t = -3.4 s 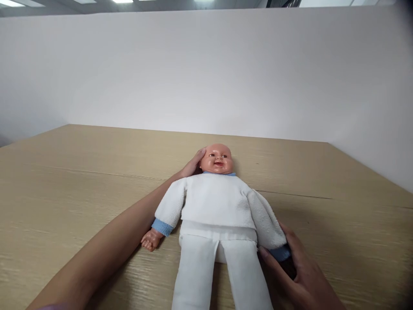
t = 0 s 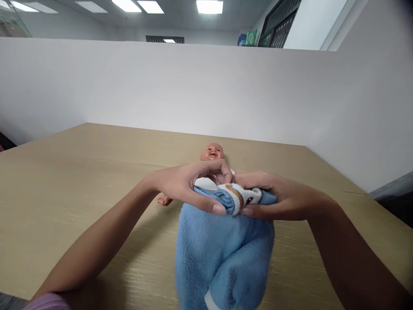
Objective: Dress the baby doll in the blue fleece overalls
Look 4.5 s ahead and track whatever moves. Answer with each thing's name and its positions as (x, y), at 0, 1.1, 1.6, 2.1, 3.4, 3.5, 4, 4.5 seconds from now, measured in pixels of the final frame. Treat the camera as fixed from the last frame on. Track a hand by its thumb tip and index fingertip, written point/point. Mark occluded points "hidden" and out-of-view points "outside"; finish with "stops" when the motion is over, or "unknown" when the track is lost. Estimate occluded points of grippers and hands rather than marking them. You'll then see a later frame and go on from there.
blue fleece overalls: (226, 237) (218, 214) (221, 211) (216, 216) (234, 216) (236, 226) (213, 291) (210, 250)
left hand: (222, 215)/(228, 188) (218, 167)/(214, 166) (210, 186)/(218, 177) (204, 212)/(214, 198) (202, 221)/(210, 208) (203, 230)/(205, 226) (203, 277)/(193, 265) (192, 236)/(190, 240)
right hand: (242, 215)/(237, 208) (247, 203)/(237, 180) (257, 205)/(239, 175) (226, 228)/(207, 195) (236, 207)/(213, 189) (251, 251)/(211, 207) (209, 279)/(204, 245) (211, 239)/(209, 218)

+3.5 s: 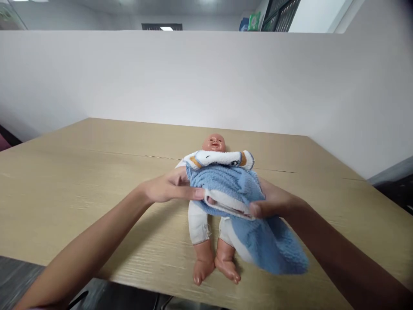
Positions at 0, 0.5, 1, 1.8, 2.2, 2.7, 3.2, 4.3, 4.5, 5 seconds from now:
blue fleece overalls: (237, 200) (217, 257) (214, 228) (214, 249) (214, 254) (212, 247) (208, 216) (221, 229) (227, 225) (230, 229)
left hand: (208, 201)/(209, 202) (208, 245)/(199, 238) (197, 216)/(195, 220) (194, 246)/(188, 251) (194, 248)/(188, 254) (192, 240)/(191, 218) (184, 209)/(184, 194) (223, 210)/(226, 205) (227, 218)/(219, 219) (219, 243)/(228, 234)
right hand: (250, 218)/(214, 187) (214, 248)/(208, 222) (214, 219)/(212, 202) (213, 240)/(213, 232) (214, 247)/(208, 217) (211, 244)/(205, 217) (205, 217)/(206, 212) (234, 239)/(228, 229) (247, 213)/(239, 215) (250, 213)/(236, 210)

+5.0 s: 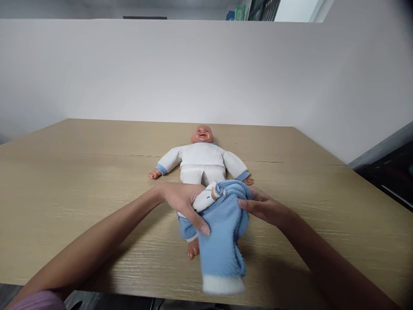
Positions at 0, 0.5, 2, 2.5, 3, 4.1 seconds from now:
blue fleece overalls: (218, 222) (216, 220) (220, 244) (219, 225) (214, 216) (203, 199)
left hand: (205, 238)/(217, 228) (202, 242)/(214, 220) (212, 248)/(222, 214) (214, 235)/(224, 204) (214, 229)/(210, 202) (181, 177)/(180, 183)
right hand: (237, 204)/(224, 203) (236, 227)/(223, 224) (241, 258)/(238, 244) (233, 233)/(239, 219) (234, 224)/(229, 210) (223, 179)/(220, 187)

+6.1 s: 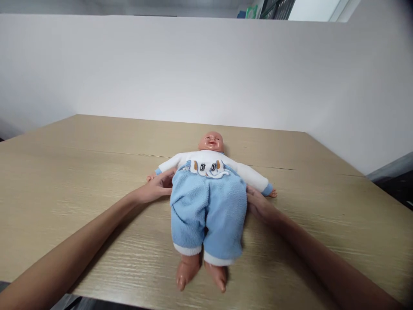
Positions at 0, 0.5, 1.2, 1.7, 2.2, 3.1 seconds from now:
left hand: (184, 193)/(185, 182) (178, 184)/(183, 179) (186, 176)/(190, 176) (186, 165)/(183, 171) (185, 164)/(185, 166) (178, 166)/(179, 165)
right hand: (233, 196)/(227, 188) (239, 183)/(231, 192) (231, 181)/(226, 176) (236, 182)/(233, 178) (225, 160)/(227, 168) (174, 155)/(170, 152)

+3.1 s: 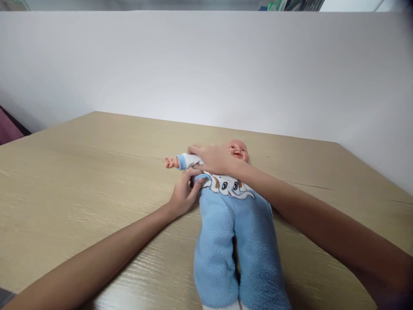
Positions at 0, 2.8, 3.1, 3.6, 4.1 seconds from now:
right hand: (195, 164)/(191, 160) (227, 170)/(225, 165) (228, 169)/(235, 170) (233, 175)/(241, 175) (294, 222)/(292, 201)

